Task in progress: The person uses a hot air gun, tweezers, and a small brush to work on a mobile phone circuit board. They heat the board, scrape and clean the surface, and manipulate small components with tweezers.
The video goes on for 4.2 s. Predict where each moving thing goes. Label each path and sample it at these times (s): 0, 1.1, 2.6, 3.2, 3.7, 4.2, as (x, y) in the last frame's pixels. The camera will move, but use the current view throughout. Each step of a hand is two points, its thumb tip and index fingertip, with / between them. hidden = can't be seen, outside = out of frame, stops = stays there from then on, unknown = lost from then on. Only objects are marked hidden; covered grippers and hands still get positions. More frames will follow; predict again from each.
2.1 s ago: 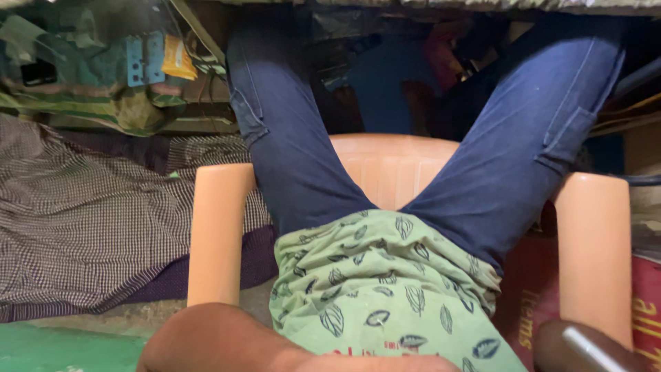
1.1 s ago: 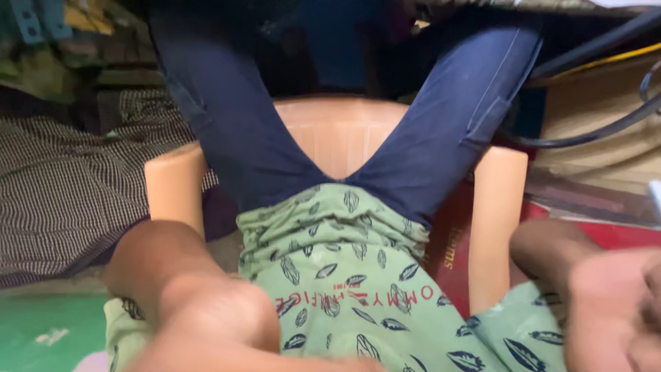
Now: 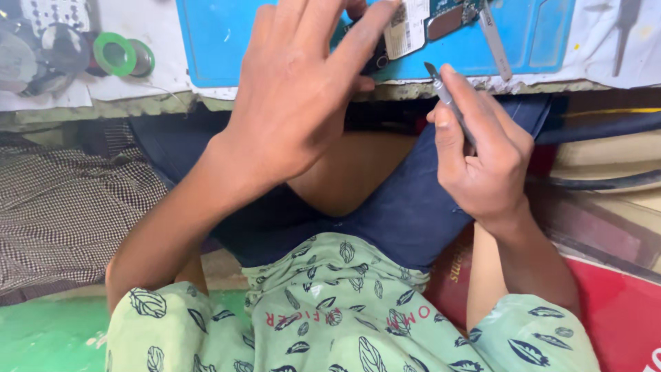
phone circuit board assembly: (413, 29) (437, 52) (443, 58) (345, 75) (321, 61) (298, 80)
metal craft knife: (452, 105) (460, 94) hidden (604, 64) hidden hidden
curved metal tweezers: (495, 43) (495, 43) (495, 43) (495, 43) (495, 43) (473, 60)
left hand: (353, 87)/(387, 4) (369, 99)/(400, 30) (371, 98)/(394, 44) (288, 112)/(305, 82) (259, 120)/(273, 84) (272, 120)/(241, 74)
right hand: (444, 107)/(450, 76) (457, 107)/(469, 59) (621, 42)/(635, 16) (657, 50)/outside unknown

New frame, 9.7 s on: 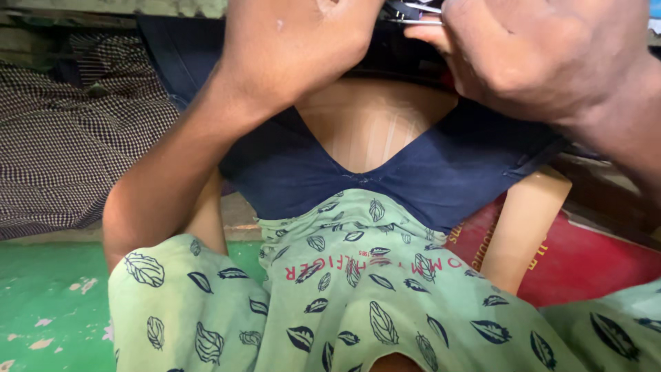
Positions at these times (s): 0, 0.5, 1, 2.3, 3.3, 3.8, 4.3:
phone circuit board assembly: hidden hidden outside (401, 5) (408, 7) (395, 7) (402, 26)
curved metal tweezers: (426, 16) (424, 14) (457, 25) (420, 29) (459, 23) (457, 47) (460, 53)
right hand: (463, 34)/(488, 23) (446, 29)/(475, 15) (448, 43)/(452, 20) (399, 55)/(423, 32) (430, 47)/(456, 46) (466, 70)/(473, 12) (485, 79)/(473, 29)

